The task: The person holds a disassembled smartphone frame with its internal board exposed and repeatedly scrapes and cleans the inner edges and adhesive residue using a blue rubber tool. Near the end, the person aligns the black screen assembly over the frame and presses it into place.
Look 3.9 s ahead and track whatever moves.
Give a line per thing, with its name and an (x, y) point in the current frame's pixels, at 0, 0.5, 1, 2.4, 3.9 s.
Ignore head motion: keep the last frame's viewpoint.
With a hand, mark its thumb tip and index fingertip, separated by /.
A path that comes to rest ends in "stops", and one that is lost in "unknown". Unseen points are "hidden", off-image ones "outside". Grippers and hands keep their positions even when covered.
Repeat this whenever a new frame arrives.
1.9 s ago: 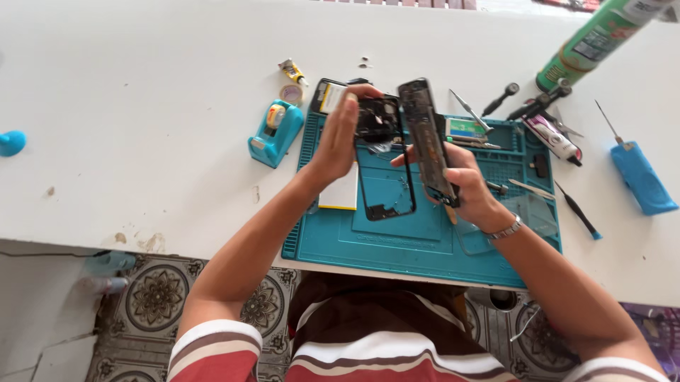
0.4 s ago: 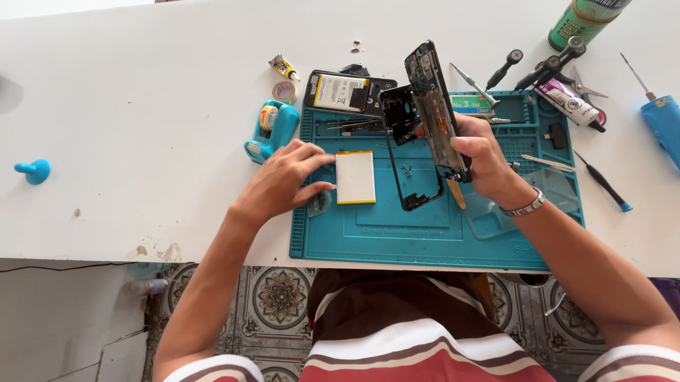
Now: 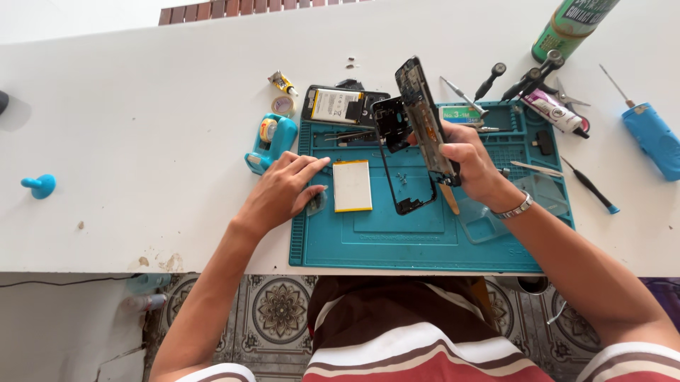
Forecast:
smartphone chassis with exposed board: (427, 121) (425, 123) (426, 126) (431, 149) (448, 109)
black plastic phone midframe: (404, 155) (403, 154) (400, 156) (377, 173) (350, 148)
left hand: (323, 190)/(325, 163) (327, 163)/(321, 160) (332, 196)/(323, 177) (360, 161)/(389, 146) (350, 157)/(352, 91)
right hand: (446, 148)/(415, 142) (442, 150)/(412, 141) (446, 155)/(415, 142) (469, 186)/(415, 132) (482, 122)/(417, 130)

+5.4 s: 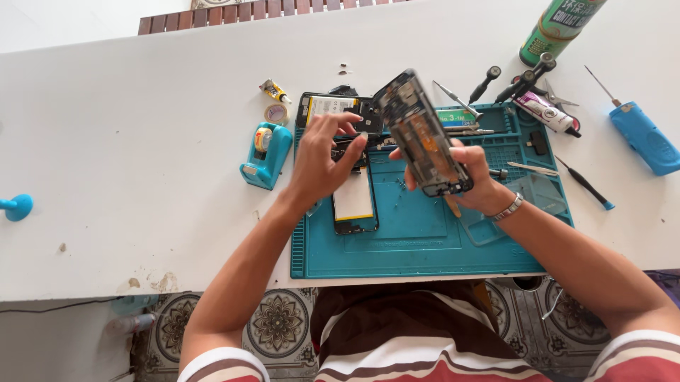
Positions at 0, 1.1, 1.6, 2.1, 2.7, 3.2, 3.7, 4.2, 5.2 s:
smartphone chassis with exposed board: (423, 134) (358, 168) (363, 179) (364, 180) (365, 184) stops
blue scraper pick: hidden (425, 148) (406, 163) (402, 164) (398, 169) (401, 162) (397, 165) (395, 166) (400, 155)
left hand: (364, 140)/(356, 120) (336, 128)/(376, 129) (368, 165)/(389, 143) (368, 176)/(387, 146) (360, 177)/(387, 164) (361, 176)/(388, 168) (363, 176)/(388, 178) stops
right hand: (456, 148)/(402, 137) (416, 148)/(415, 129) (405, 168)/(417, 151) (397, 172)/(391, 165) (396, 180)/(395, 175) (399, 168)/(407, 155) (398, 172)/(394, 153) (399, 171)/(390, 152) (398, 162)/(401, 138)

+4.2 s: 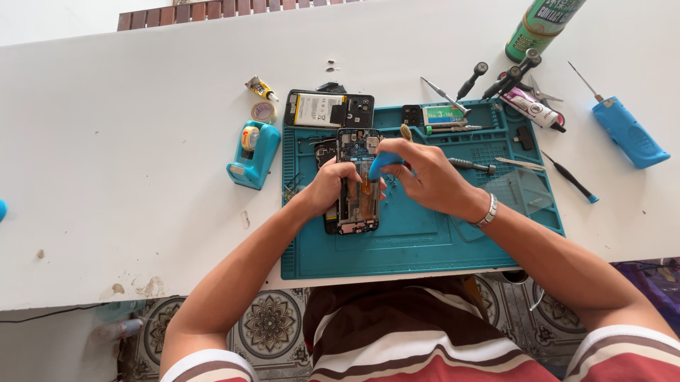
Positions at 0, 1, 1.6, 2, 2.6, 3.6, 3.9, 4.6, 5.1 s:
right hand: (389, 168)/(380, 150) (388, 159)/(390, 135) (384, 167)/(389, 148) (385, 164)/(391, 145) (386, 162)/(390, 141) (384, 162)/(387, 141) (382, 164)/(385, 144) (381, 162)/(384, 135) (378, 167)/(378, 138)

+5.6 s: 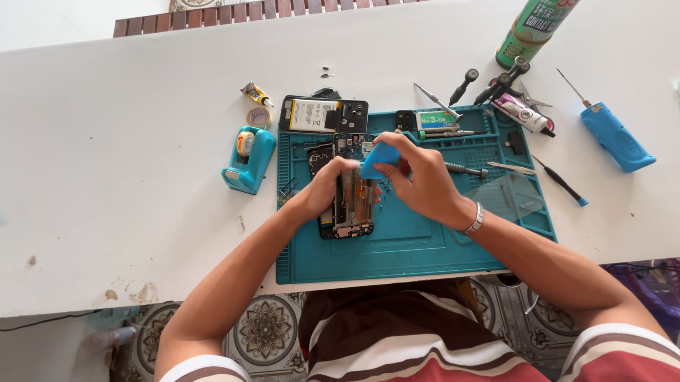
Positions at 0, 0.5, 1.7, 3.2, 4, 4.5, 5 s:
smartphone chassis with exposed board: (354, 186) (355, 186) (357, 185) (339, 191) (344, 194) (350, 192) (349, 191)
blue scraper pick: (378, 160) (377, 167) (380, 166) (358, 177) (362, 181) (370, 175) (369, 174)
left hand: (348, 161)/(376, 181) (352, 158)/(379, 171) (349, 182)/(375, 182) (339, 185)/(339, 194) (341, 190)/(362, 190) (344, 189)/(373, 188) (344, 189)/(372, 187)
right hand: (374, 169)/(375, 143) (373, 173)/(384, 152) (378, 172)/(389, 152) (361, 182)/(369, 161) (366, 184)/(373, 164) (371, 179)/(381, 158) (370, 178)/(379, 159)

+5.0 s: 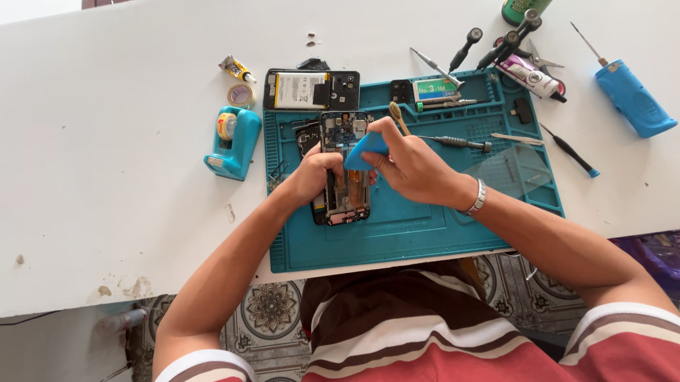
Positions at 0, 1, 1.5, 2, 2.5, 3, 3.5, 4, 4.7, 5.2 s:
blue scraper pick: (365, 151) (361, 151) (363, 149) (366, 149) (368, 144) (373, 136) (374, 137) (369, 144) (365, 153) (366, 147)
left hand: (340, 167)/(370, 164) (334, 170)/(364, 164) (337, 169)/(366, 161) (341, 165)/(370, 160) (341, 164)/(351, 170) (340, 165)/(371, 161) (339, 169)/(367, 164) (339, 169)/(369, 163) (339, 168)/(367, 165) (337, 170)/(363, 168)

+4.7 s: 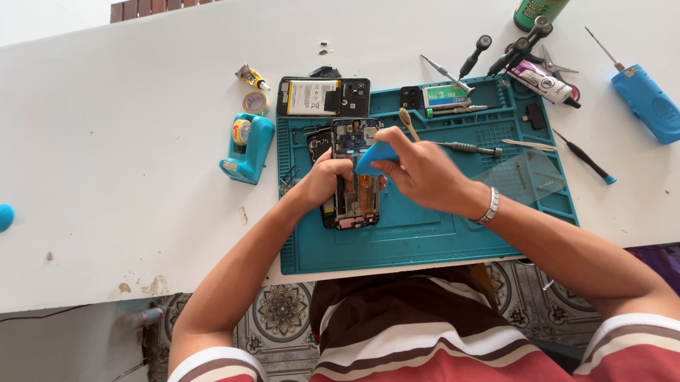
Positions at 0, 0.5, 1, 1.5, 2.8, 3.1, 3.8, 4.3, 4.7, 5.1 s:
blue scraper pick: (375, 158) (376, 152) (373, 165) (374, 169) (364, 174) (355, 185) (377, 179) (385, 177) stops
left hand: (350, 173)/(378, 170) (348, 175)/(374, 173) (348, 162)/(357, 170) (355, 159)/(363, 167) (349, 162)/(364, 161) (349, 161)/(358, 164) (359, 154)/(377, 162) (363, 155)/(380, 151) (357, 165)/(373, 152) (357, 163)/(377, 150)
right hand: (379, 159)/(383, 139) (376, 159)/(384, 137) (372, 177)/(376, 155) (376, 178)/(378, 153) (367, 183)/(371, 162) (357, 187)/(365, 169) (371, 187)/(363, 173) (377, 187)/(368, 176) stops

